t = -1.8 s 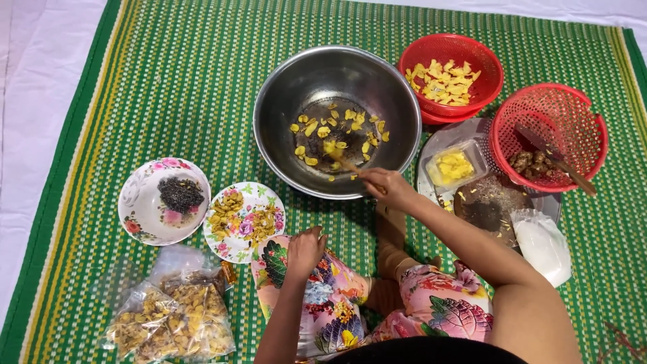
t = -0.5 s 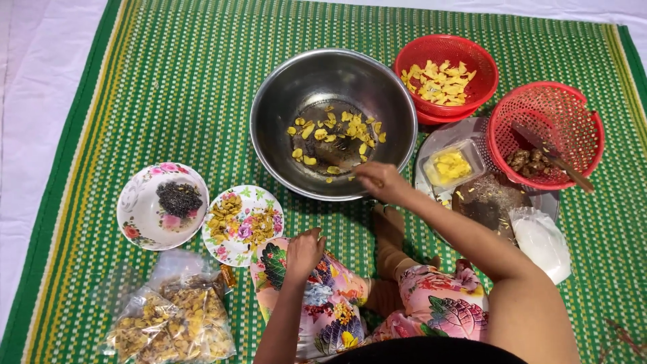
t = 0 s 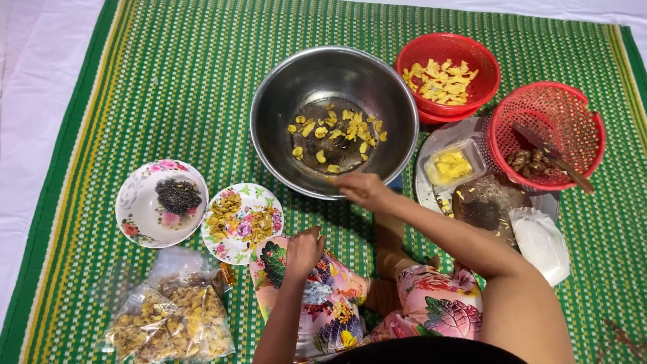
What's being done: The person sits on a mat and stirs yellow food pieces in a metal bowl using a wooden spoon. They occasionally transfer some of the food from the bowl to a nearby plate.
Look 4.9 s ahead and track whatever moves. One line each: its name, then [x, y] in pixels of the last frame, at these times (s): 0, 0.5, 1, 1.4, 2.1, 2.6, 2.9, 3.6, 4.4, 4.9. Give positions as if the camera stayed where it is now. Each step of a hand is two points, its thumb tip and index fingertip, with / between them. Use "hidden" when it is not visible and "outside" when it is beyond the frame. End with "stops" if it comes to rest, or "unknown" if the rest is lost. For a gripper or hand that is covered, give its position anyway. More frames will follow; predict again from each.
wooden chopsticks: [332, 180] [334, 178] [349, 174] [362, 172] [364, 171] [379, 168] [383, 153] [379, 158] [395, 136] [375, 148]
right hand: [341, 189]/[333, 183] [347, 189]/[339, 184] [364, 188]/[357, 180] [373, 183]/[367, 180] [374, 179]/[366, 178] [385, 175]/[379, 173] [391, 161]/[386, 158] [392, 164]/[385, 161] [402, 148]/[397, 144] [390, 152]/[386, 147]

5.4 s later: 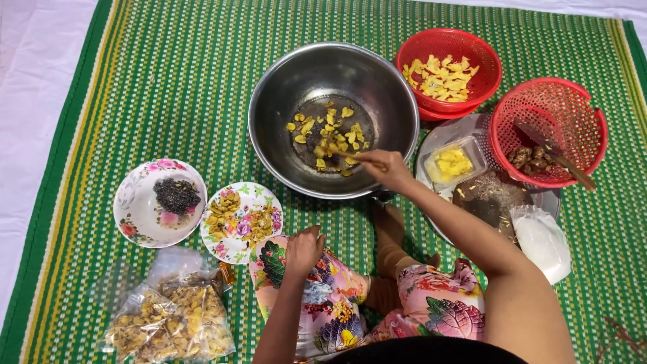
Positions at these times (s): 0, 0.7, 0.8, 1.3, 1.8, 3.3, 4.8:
wooden chopsticks: [356, 158] [347, 148] [352, 147] [342, 128] [326, 157] [388, 140] [380, 152]
right hand: [364, 164]/[357, 160] [359, 157]/[352, 152] [358, 152]/[352, 146] [348, 139]/[342, 133] [342, 163]/[335, 161] [396, 150]/[391, 145] [394, 156]/[388, 152]

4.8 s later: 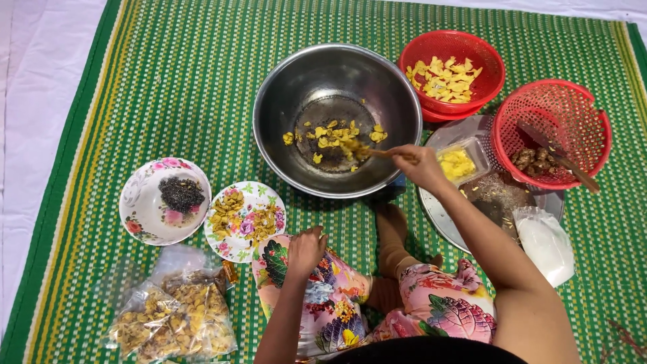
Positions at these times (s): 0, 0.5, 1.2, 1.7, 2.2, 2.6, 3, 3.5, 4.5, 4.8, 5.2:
wooden chopsticks: [382, 153] [372, 156] [360, 160] [367, 138] [339, 161] [369, 145] [354, 166] [339, 174] [388, 147] [380, 162] [369, 155]
right hand: [396, 157]/[389, 153] [386, 165]/[382, 162] [371, 168]/[367, 164] [378, 149]/[373, 145] [352, 165]/[346, 162] [377, 158]/[371, 153] [368, 172]/[362, 170] [350, 181]/[344, 178] [401, 152]/[396, 147] [386, 173]/[381, 169] [382, 162]/[376, 157]

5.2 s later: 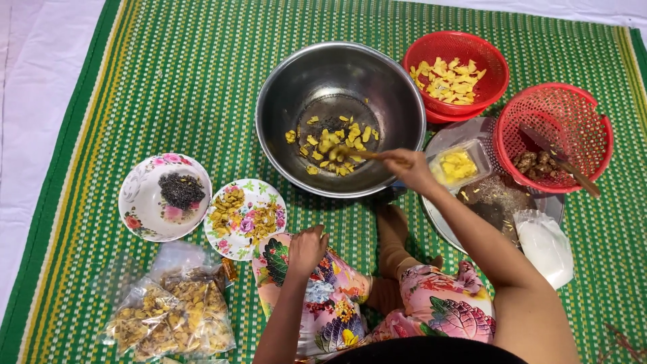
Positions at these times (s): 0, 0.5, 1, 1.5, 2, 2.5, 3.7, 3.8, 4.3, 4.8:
wooden chopsticks: [372, 156] [376, 163] [374, 141] [392, 124] [340, 141] [341, 143] [329, 145] [327, 141] [340, 155] [363, 155]
left hand: [325, 236]/[321, 230] [331, 237]/[326, 230] [335, 239]/[330, 234] stops
right hand: [385, 163]/[379, 157] [385, 169]/[379, 162] [387, 151]/[381, 146] [398, 135]/[394, 129] [349, 144]/[348, 139] [341, 149]/[338, 146] [341, 152]/[336, 151] [335, 145]/[330, 143] [345, 157]/[341, 154] [375, 162]/[368, 159]

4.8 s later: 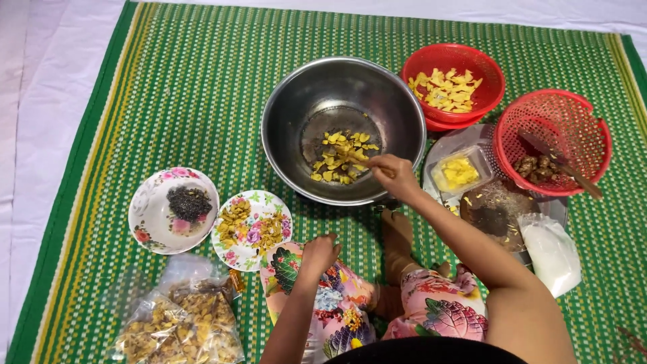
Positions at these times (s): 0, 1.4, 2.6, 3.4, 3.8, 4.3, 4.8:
wooden chopsticks: [362, 162] [370, 162] [387, 149] [389, 158] [373, 161] [379, 138] [370, 171]
right hand: [374, 168]/[367, 166] [382, 170]/[374, 167] [396, 154]/[392, 150] [400, 161]/[393, 155] [384, 164]/[375, 158] [388, 145]/[386, 139] [384, 170]/[379, 163]

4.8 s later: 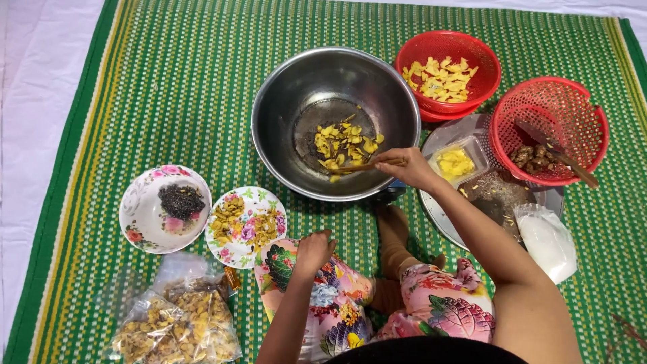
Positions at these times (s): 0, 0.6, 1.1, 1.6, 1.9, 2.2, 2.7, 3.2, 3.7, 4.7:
wooden chopsticks: [366, 167] [379, 154] [372, 131] [345, 165] [364, 146] [342, 149] [398, 138] [375, 172] [386, 165] [366, 168]
right hand: [380, 166]/[375, 158] [387, 158]/[383, 154] [378, 141]/[375, 135] [352, 168]/[347, 164] [374, 156]/[368, 151] [349, 157]/[343, 150] [405, 147]/[399, 140] [387, 176]/[383, 169] [396, 171]/[391, 168] [379, 176]/[374, 173]

